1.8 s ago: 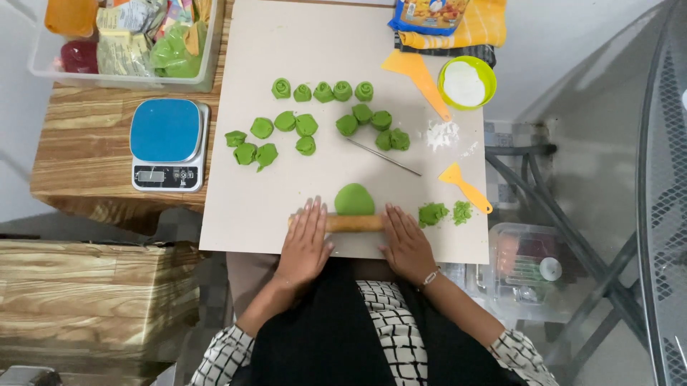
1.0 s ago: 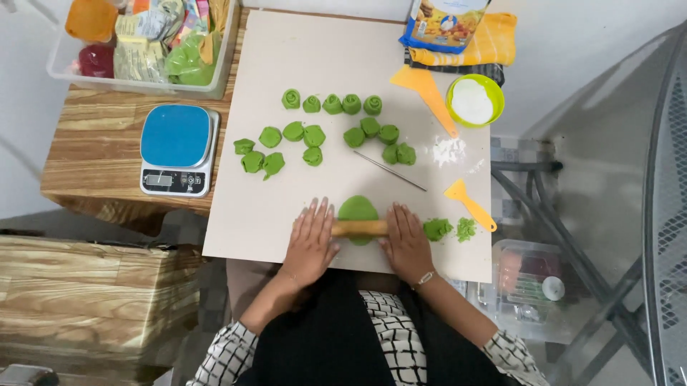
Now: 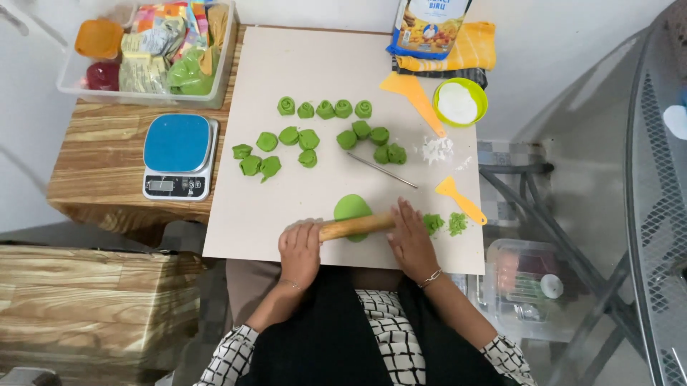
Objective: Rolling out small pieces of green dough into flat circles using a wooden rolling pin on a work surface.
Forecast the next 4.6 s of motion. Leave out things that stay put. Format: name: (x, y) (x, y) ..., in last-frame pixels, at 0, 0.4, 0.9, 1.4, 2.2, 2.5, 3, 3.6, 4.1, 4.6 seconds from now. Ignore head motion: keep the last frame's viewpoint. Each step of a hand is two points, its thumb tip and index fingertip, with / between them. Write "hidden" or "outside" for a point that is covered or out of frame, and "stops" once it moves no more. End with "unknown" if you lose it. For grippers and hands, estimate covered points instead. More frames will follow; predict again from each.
wooden rolling pin: (346, 227) (291, 212) (290, 209) (285, 215) stops
flattened green dough piece: (353, 218) (353, 218) (353, 218) (349, 222) (350, 225) (349, 226) (355, 234) (352, 217) stops
left hand: (322, 238)/(319, 224) (281, 239)/(268, 226) (288, 235)/(276, 218) (345, 231)/(337, 207) (345, 232)/(333, 207) (345, 233)/(333, 208) (353, 245)/(350, 227) (341, 212)/(340, 199) (334, 218)/(335, 203) (311, 220)/(300, 197)
right hand: (387, 234)/(391, 206) (462, 206)/(472, 196) (456, 203)/(465, 194) (345, 210)/(345, 193) (344, 209)/(347, 204) (346, 212)/(346, 208) (367, 226)/(359, 226) (370, 217)/(372, 210) (371, 219)/(372, 204) (391, 214)/(388, 196)

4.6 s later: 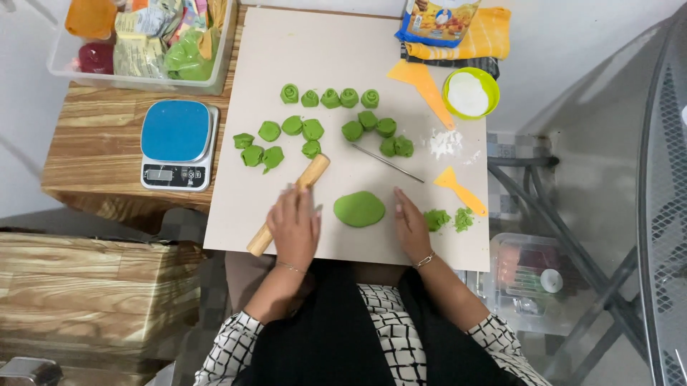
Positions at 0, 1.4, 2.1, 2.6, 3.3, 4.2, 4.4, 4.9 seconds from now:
wooden rolling pin: (289, 205) (357, 204) (357, 206) (357, 224) (357, 220) (356, 220) (356, 201) (356, 226)
left hand: (316, 212)/(306, 188) (345, 176)/(330, 154) (343, 181)/(329, 158) (345, 226)/(333, 195) (344, 215)/(331, 185) (342, 220)/(329, 188) (343, 178)/(326, 155) (342, 237)/(329, 204)
right hand: (398, 207)/(396, 189) (382, 184)/(391, 158) (384, 183)/(393, 158) (384, 224)/(392, 200) (383, 216)/(390, 194) (382, 220)/(388, 196) (382, 180)/(395, 155) (384, 239)/(392, 212)

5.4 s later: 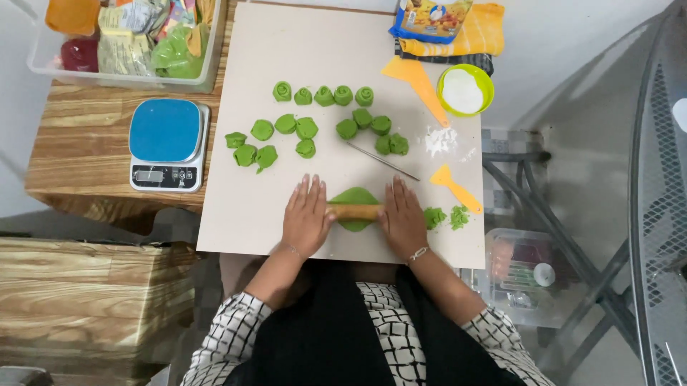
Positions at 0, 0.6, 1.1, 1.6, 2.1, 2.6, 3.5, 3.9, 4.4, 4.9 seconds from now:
wooden rolling pin: (350, 212) (352, 201) (350, 218) (348, 213) (349, 194) (348, 211) (349, 198) (348, 215) (349, 199) (349, 218)
left hand: (336, 212)/(324, 185) (337, 189)/(323, 163) (336, 234)/(325, 200) (337, 223)/(325, 189) (337, 179)/(323, 155) (336, 220)/(325, 187) (336, 193)/(324, 166) (335, 238)/(322, 203) (334, 198)/(321, 172) (328, 243)/(322, 212)
right hand: (378, 210)/(387, 184) (381, 184)/(390, 159) (379, 225)/(389, 201) (378, 213)/(385, 189) (378, 173)/(389, 146) (377, 210)/(384, 187) (373, 181)/(382, 157) (372, 224)/(380, 195) (375, 190)/(386, 161) (376, 238)/(381, 206)

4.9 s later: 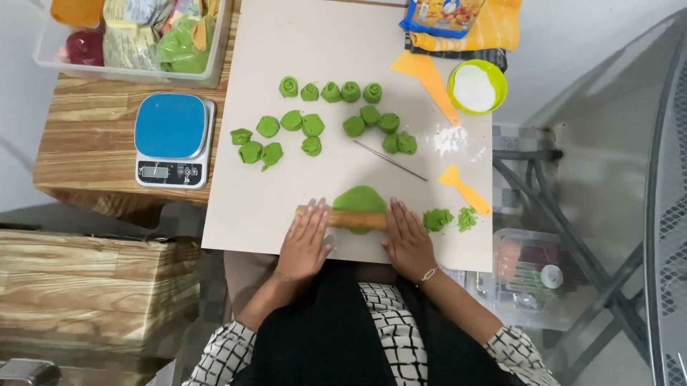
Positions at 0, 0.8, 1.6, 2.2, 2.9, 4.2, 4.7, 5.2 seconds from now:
wooden rolling pin: (354, 220) (354, 208) (353, 200) (354, 216) (354, 215) (355, 192) (355, 199) (357, 221)
left hand: (333, 245)/(327, 213) (340, 220)/(327, 190) (339, 205)/(327, 177) (334, 241)/(326, 207) (336, 216)/(327, 199) (343, 162)/(333, 137) (344, 179)/(335, 152) (344, 232)/(334, 195)
right hand: (381, 240)/(387, 207) (384, 208)/(391, 182) (380, 187)/(391, 167) (380, 224)/(387, 199) (381, 220)/(387, 195) (384, 167)/(395, 142) (386, 181)/(393, 159) (385, 237)/(391, 209)

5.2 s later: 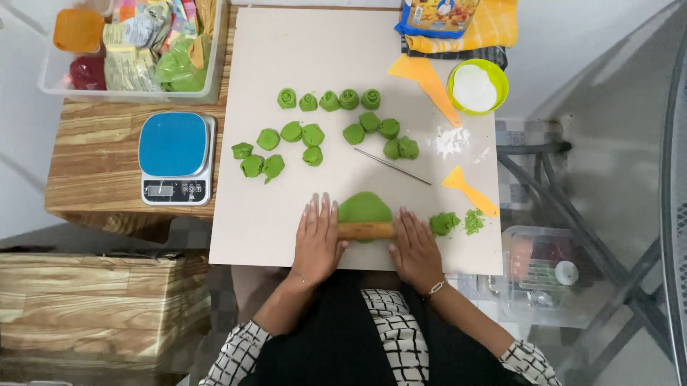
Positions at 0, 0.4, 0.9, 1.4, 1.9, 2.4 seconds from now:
wooden rolling pin: (361, 231) (358, 206) (361, 232) (360, 234) (360, 216) (358, 236)
left hand: (348, 242)/(336, 205) (345, 186)/(329, 159) (347, 244)/(337, 211) (346, 249)/(335, 214) (344, 215)/(331, 184) (345, 262)/(336, 226)
right hand: (390, 245)/(395, 216) (385, 188)/(394, 163) (390, 253)/(395, 222) (394, 252)/(396, 220) (388, 219)/(397, 189) (396, 263)/(397, 232)

